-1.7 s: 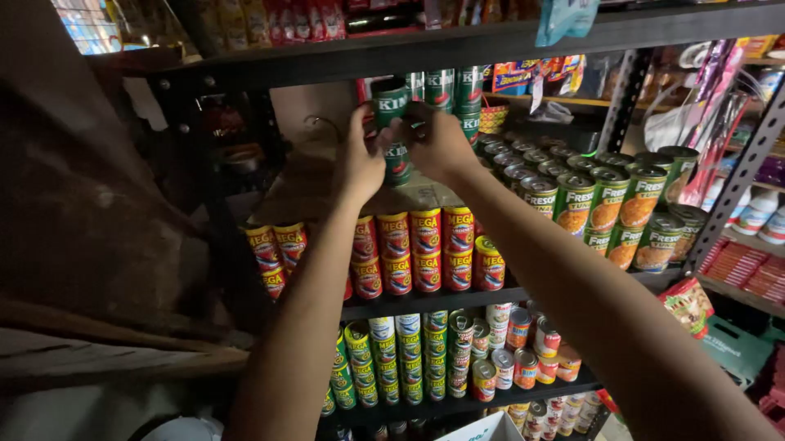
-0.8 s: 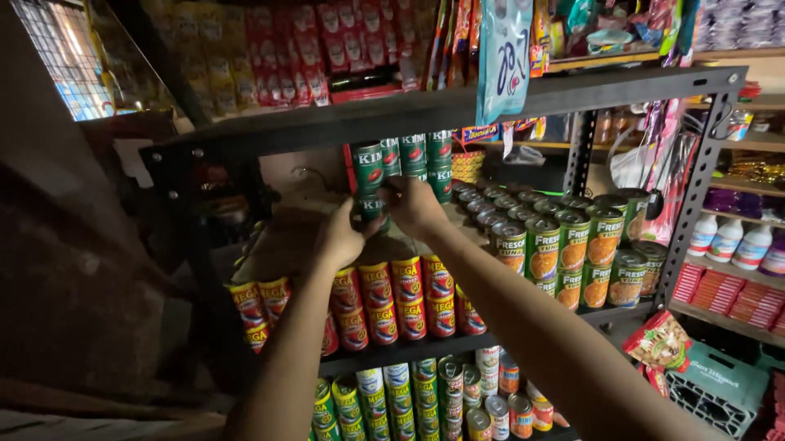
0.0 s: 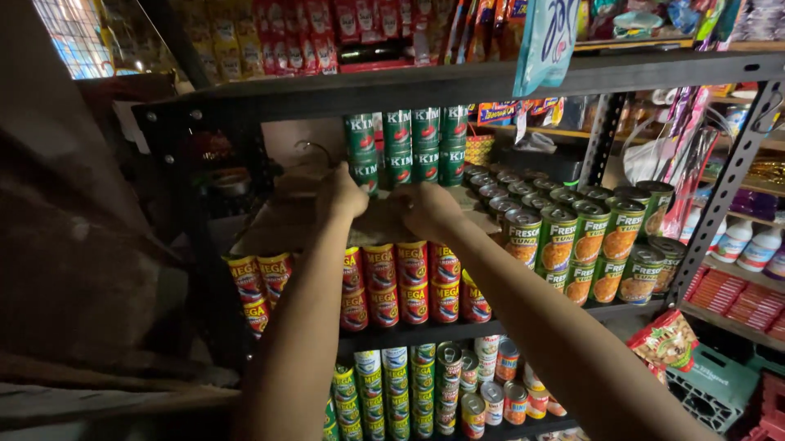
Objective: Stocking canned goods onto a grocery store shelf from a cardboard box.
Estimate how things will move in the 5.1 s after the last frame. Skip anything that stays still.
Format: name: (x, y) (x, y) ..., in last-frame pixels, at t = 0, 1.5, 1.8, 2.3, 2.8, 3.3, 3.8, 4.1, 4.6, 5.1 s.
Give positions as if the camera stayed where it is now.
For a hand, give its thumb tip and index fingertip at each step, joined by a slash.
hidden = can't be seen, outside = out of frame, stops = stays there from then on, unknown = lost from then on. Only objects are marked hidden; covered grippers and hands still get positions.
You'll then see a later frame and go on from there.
brown cloth: hidden (468, 341) (469, 414) outside outside outside outside outside outside outside
left hand: (363, 188)/(351, 173) (351, 192)/(332, 175) (347, 220)/(351, 211) outside/(348, 429) outside outside outside outside outside outside
right hand: (402, 208)/(389, 196) (395, 208)/(389, 199) (398, 213)/(389, 197) (382, 424)/(405, 428) outside outside outside outside outside outside

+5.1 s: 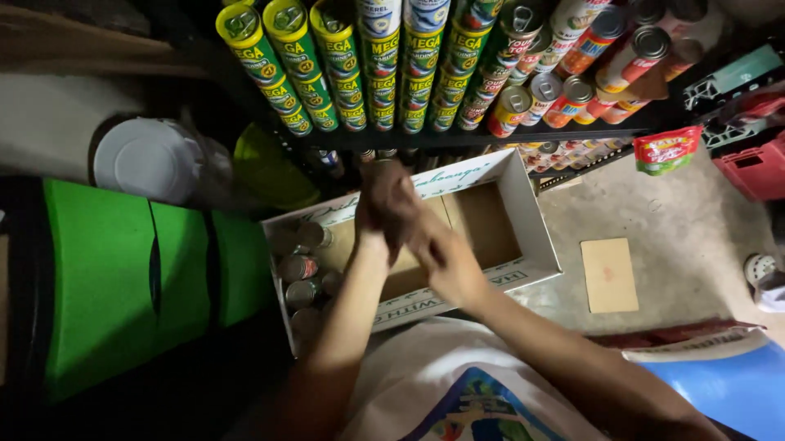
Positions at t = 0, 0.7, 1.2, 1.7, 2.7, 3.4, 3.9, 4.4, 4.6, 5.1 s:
green KIM can: hidden hidden hidden hidden (401, 183) (403, 193) (407, 205) (401, 205) (386, 209) (402, 200)
brown cloth: (389, 200) (408, 181) (405, 173) (394, 189) (430, 213) (458, 181) (430, 212) (428, 231) (447, 208) hidden
left hand: (402, 186)/(393, 171) (378, 184)/(397, 187) (371, 174)/(393, 165) (369, 168)/(387, 160) (369, 171)/(392, 176) (428, 215)/(402, 181) (417, 228)/(408, 196) (408, 222)/(404, 178) (417, 220)/(399, 185) (407, 226)/(379, 195)
right hand: (408, 242)/(396, 233) (416, 208)/(422, 148) (413, 214)/(420, 153) (403, 224)/(403, 205) (431, 221)/(428, 196) (453, 211)/(461, 169) (443, 239)/(436, 218) (440, 256)/(437, 232) (451, 234)/(448, 211) (424, 227)/(421, 208)

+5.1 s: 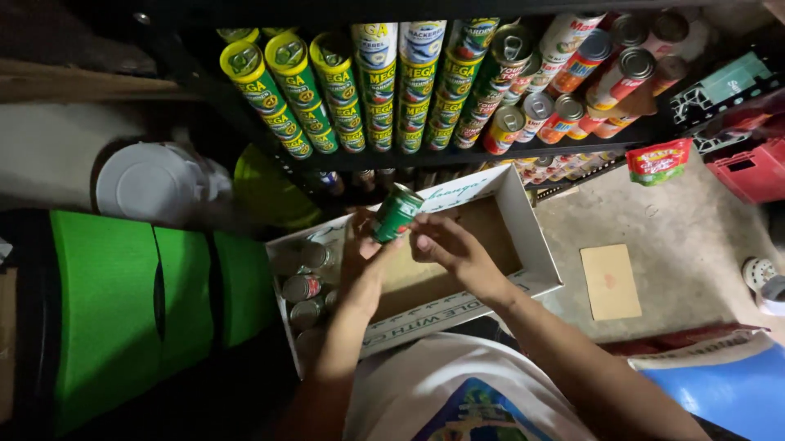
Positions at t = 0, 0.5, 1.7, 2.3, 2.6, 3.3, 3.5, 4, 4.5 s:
green KIM can: (396, 214) (419, 188) outside outside outside hidden hidden hidden hidden
green KIM can: (315, 255) (315, 255) (315, 255) (315, 255) (315, 255) (315, 255) (315, 255) (315, 255) (324, 240)
brown cloth: hidden hidden hidden hidden hidden hidden (449, 228) (424, 226) (430, 234)
left hand: (402, 239)/(374, 211) (419, 220)/(406, 185) outside outside outside unknown
right hand: (419, 240)/(415, 221) (433, 211)/(423, 178) outside outside outside unknown

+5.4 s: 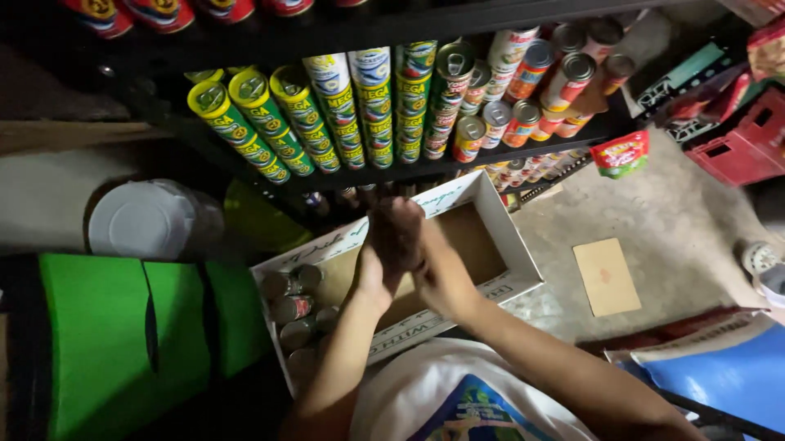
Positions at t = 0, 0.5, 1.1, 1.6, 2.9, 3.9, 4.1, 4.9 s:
brown cloth: (394, 229) (388, 238) (387, 203) (395, 194) (413, 215) (406, 239) (409, 231) (429, 223)
left hand: (371, 213)/(399, 216) (383, 211)/(397, 211) (358, 218)/(376, 212) (361, 211)/(380, 212) (365, 218)/(379, 215) (410, 246)/(391, 219) (412, 258)/(394, 227) (401, 256)/(380, 222)
right hand: (419, 261)/(408, 214) (400, 266)/(399, 266) (379, 240)/(376, 228) (383, 237)/(379, 226) (394, 244)/(400, 227) (422, 247)/(419, 251) (419, 251)/(418, 241) (423, 246)/(436, 233)

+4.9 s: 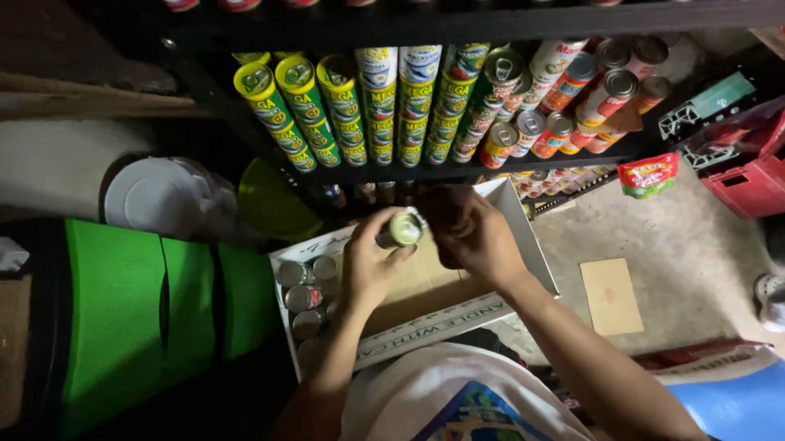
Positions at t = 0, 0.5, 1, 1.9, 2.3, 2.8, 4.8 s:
brown cloth: (448, 218) (428, 246) stops
left hand: (417, 249)/(399, 213) (382, 236)/(377, 219) (383, 231)/(392, 218) unknown
right hand: (441, 239)/(455, 228) (420, 264)/(421, 240) (422, 233)/(415, 207) unknown

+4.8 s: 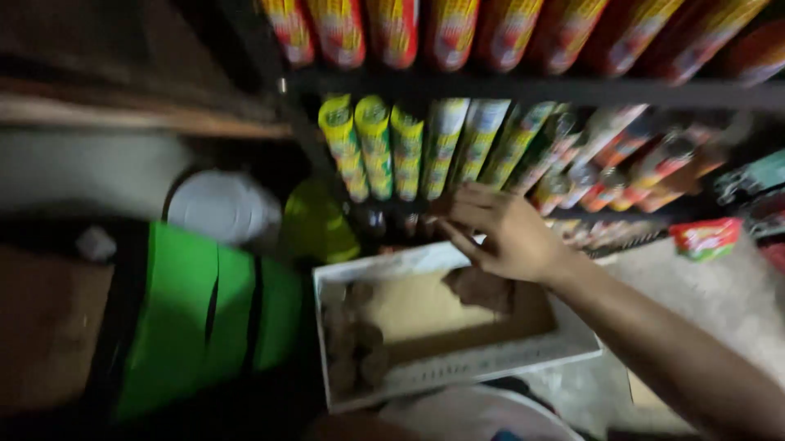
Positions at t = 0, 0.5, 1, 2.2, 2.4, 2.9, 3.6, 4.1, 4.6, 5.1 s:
green KIM can: (367, 337) (367, 337) (360, 326) (435, 283) (415, 254) hidden hidden (420, 238) stops
brown cloth: (480, 288) (480, 288) (464, 280) (430, 228) (409, 246) (418, 239) (430, 238) (463, 227) (458, 226) (457, 230)
right hand: (442, 225)/(455, 230) (471, 300)/(482, 264) (474, 291)/(492, 288) (437, 272)/(436, 239) (425, 298)/(408, 258) (424, 285)/(411, 254) (432, 278)/(431, 239) (435, 256)/(446, 250) (430, 271)/(444, 277) (439, 248)/(448, 234)

